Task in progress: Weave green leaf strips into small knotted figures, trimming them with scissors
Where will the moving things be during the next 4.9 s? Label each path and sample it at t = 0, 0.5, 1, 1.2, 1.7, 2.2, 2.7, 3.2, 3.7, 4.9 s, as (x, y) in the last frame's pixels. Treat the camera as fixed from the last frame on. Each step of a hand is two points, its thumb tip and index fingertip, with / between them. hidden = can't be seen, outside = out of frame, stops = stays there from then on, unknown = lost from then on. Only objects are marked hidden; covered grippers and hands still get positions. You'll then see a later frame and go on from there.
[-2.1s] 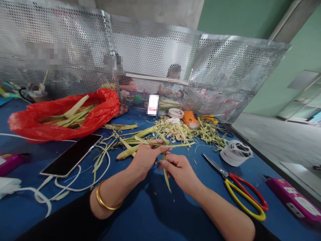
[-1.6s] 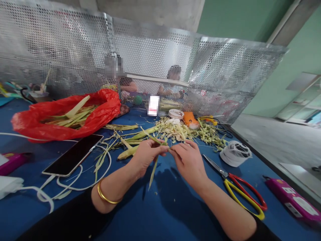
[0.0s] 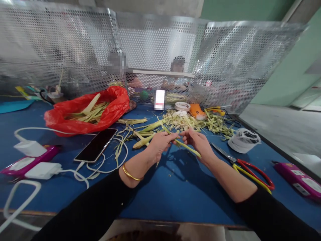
green woven leaf strips: (177, 139) (178, 139) (182, 139) (181, 139) (182, 146) (186, 143) (172, 134) (174, 140) (175, 142) (164, 129)
left hand: (149, 134)/(149, 139) (150, 135)/(150, 140) (150, 133)/(150, 140) (149, 133)/(149, 142) (157, 144)/(155, 149) (159, 143)/(156, 151) (149, 139)/(148, 147) (154, 144)/(146, 153) (155, 147)/(149, 154) (141, 126)/(144, 138)
right hand: (159, 127)/(152, 136) (158, 127)/(151, 136) (157, 128)/(151, 135) (156, 129)/(151, 136) (152, 135)/(155, 143) (151, 133)/(150, 134) (140, 128)/(147, 133) (143, 128)/(150, 134) (143, 128)/(150, 134) (146, 124)/(148, 133)

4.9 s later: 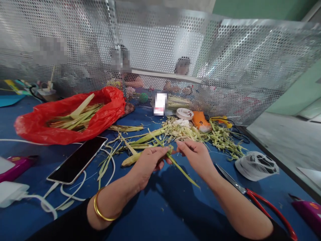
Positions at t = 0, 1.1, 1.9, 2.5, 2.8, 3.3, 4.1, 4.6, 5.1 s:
green woven leaf strips: (169, 153) (167, 155) (165, 152) (167, 151) (171, 159) (176, 166) (172, 160) (175, 167) (168, 159)
left hand: (140, 146)/(143, 160) (144, 153)/(141, 159) (142, 152)/(141, 149) (142, 152)/(140, 150) (146, 160)/(147, 165) (150, 168)/(148, 175) (143, 153)/(142, 162) (147, 164)/(146, 169) (142, 160)/(140, 164)
right hand: (147, 142)/(147, 153) (143, 158)/(149, 165) (135, 165)/(133, 168) (149, 148)/(143, 146) (139, 152)/(139, 153) (141, 151)/(145, 157) (147, 153)/(143, 156) (149, 154)/(150, 161) (145, 159)/(142, 165)

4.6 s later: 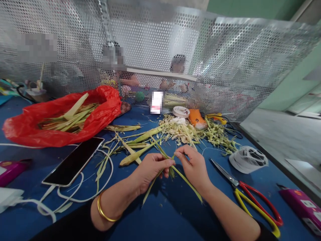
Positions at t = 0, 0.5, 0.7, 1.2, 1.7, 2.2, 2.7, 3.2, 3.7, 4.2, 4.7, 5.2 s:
green woven leaf strips: (171, 163) (164, 156) (169, 160) (175, 163) (173, 163) (154, 158) (154, 157) (157, 164) (158, 168) (151, 148) (151, 149) (150, 152)
left hand: (145, 162)/(143, 166) (139, 158)/(138, 161) (139, 158)/(138, 161) (139, 157)/(136, 163) (141, 161)/(139, 166) (133, 159)/(131, 164) (128, 152)/(131, 160) (139, 167)/(135, 177) (141, 176)/(137, 185) (128, 151)/(130, 148) (129, 153)/(129, 148) (133, 155)/(130, 157)
right hand: (146, 152)/(147, 158) (142, 157)/(139, 163) (142, 157)/(139, 162) (145, 153)/(143, 158) (142, 154)/(138, 157) (133, 152)/(133, 159) (134, 151)/(132, 155) (131, 156)/(130, 162) (129, 160)/(132, 164) (134, 154)/(136, 162) (128, 164)/(134, 175) (134, 158)/(138, 166)

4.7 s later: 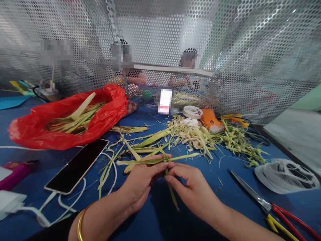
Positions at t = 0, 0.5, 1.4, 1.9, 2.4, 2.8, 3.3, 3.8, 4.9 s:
green woven leaf strips: (166, 160) (165, 163) (164, 163) (170, 170) (173, 179) (172, 183) (161, 163) (160, 163) (170, 166)
left hand: (140, 163)/(138, 156) (144, 166)/(140, 167) (142, 162)/(136, 163) (147, 171)/(144, 176) (149, 179)/(147, 189) (149, 179)/(146, 196) (131, 155)/(134, 158) (131, 154)/(135, 157) (143, 164)/(142, 168)
right hand: (138, 176)/(145, 191) (145, 168)/(149, 179) (145, 169)/(149, 182) (141, 167)/(144, 173) (146, 161)/(146, 165) (140, 175)/(140, 183) (135, 192)/(128, 183) (133, 196)/(123, 187) (140, 164)/(143, 168)

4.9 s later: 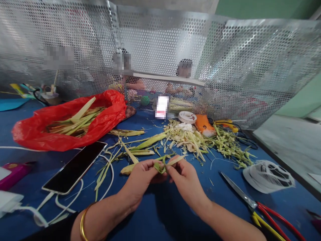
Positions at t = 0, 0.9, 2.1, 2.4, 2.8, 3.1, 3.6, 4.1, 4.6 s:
green woven leaf strips: (161, 167) (158, 165) (160, 162) (162, 162) (162, 163) (162, 165) (163, 166) (162, 167) (168, 184)
left hand: (137, 165)/(136, 169) (133, 164)/(129, 163) (133, 164)/(132, 168) (135, 166)/(132, 168) (136, 167)/(130, 168) (136, 169)/(129, 169) (135, 174)/(132, 174) (136, 173)/(133, 177) (140, 189)/(146, 192)
right hand: (135, 165)/(137, 169) (134, 178)/(123, 177) (148, 166)/(142, 167) (145, 166)/(138, 162) (144, 173)/(147, 183) (145, 176)/(148, 185) (137, 171)/(142, 179) (140, 168)/(139, 174) (137, 173)/(139, 177)

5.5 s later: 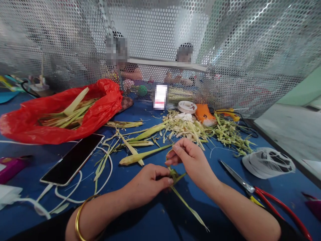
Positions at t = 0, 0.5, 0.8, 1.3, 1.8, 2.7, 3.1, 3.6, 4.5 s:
green woven leaf strips: (173, 177) (169, 167) (165, 164) (162, 161) (158, 148) (161, 152) (159, 150) (158, 152) (166, 166)
left hand: (143, 183)/(136, 194) (143, 173)/(140, 182) (143, 169)/(142, 176) (138, 164)/(138, 171) (133, 153)/(134, 156) (134, 155)/(134, 156) (132, 155)/(131, 151) (136, 154)/(132, 157) (142, 169)/(140, 174)
right hand: (141, 145)/(144, 151) (139, 150)/(140, 156) (138, 154)/(133, 147) (140, 153)/(140, 160) (149, 146)/(147, 150) (127, 169)/(130, 181) (134, 162)/(133, 162) (138, 160)/(137, 170) (136, 154)/(141, 162)

